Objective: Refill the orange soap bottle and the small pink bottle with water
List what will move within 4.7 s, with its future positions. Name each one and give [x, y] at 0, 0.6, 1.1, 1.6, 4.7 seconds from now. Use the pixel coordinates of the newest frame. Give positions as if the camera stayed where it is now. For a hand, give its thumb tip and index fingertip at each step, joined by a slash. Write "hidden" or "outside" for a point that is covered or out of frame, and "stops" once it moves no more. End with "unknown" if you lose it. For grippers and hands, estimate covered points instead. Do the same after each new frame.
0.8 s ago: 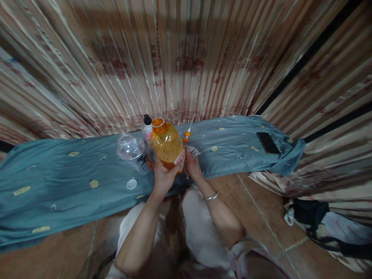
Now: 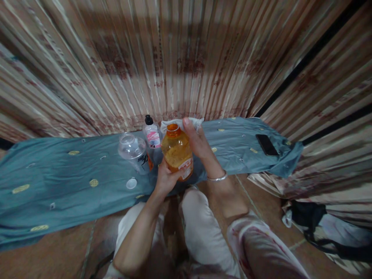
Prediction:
white wiping cloth: [181, 125] [188, 133] [185, 128] hidden [197, 168]
left hand: [187, 166]/[177, 154] [188, 167]/[177, 154] [188, 170]/[179, 159] [181, 162]/[174, 153] [188, 158]/[171, 145]
right hand: [184, 118]/[172, 130] [185, 135]/[173, 129] [182, 122]/[167, 135] [187, 146]/[176, 153] [202, 156]/[195, 158]

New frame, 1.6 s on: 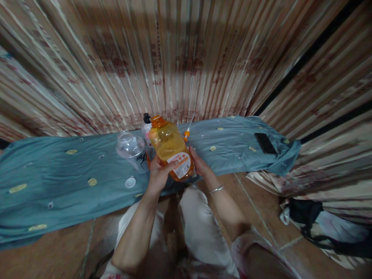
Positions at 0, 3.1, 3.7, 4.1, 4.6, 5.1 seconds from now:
orange soap bottle: [171, 148] [176, 144] [181, 139] [180, 145] stops
white wiping cloth: hidden [196, 167] [198, 155] [197, 157] [202, 162] [171, 178]
left hand: [180, 160]/[173, 151] [187, 157]/[170, 143] [187, 152]/[171, 141] [188, 156]/[170, 142] [157, 155]/[162, 152] [163, 171]/[164, 166]
right hand: [186, 145]/[175, 152] [201, 155]/[194, 157] [186, 155]/[188, 151] [191, 154]/[193, 150] [204, 158]/[200, 153] [183, 169]/[192, 153]

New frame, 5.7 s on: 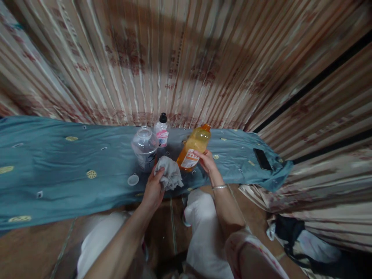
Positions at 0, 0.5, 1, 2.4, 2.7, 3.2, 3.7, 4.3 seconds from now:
orange soap bottle: [194, 148] [206, 160] [224, 155] [218, 142] [214, 144] [204, 145] [208, 144] [211, 148]
white wiping cloth: [169, 172] [182, 171] [204, 169] [184, 158] [183, 160] [180, 167] [187, 164] [200, 147]
right hand: [193, 152]/[194, 148] [213, 160]/[204, 156] [231, 159]/[214, 156] [215, 151]/[210, 140] [228, 147]/[209, 139] [215, 148]/[207, 139] [212, 145]/[206, 143] [206, 151]/[207, 145]

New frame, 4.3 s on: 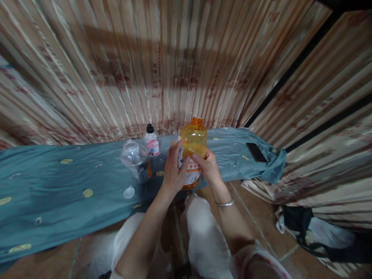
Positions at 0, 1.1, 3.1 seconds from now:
orange soap bottle: [193, 152] [181, 149] [182, 157]
white wiping cloth: [180, 153] [167, 153] [160, 177]
left hand: [187, 157]/[182, 141] [170, 149]/[169, 146] [187, 171]/[172, 152]
right hand: [189, 155]/[192, 149] [185, 150]/[185, 146] [192, 149]/[189, 145]

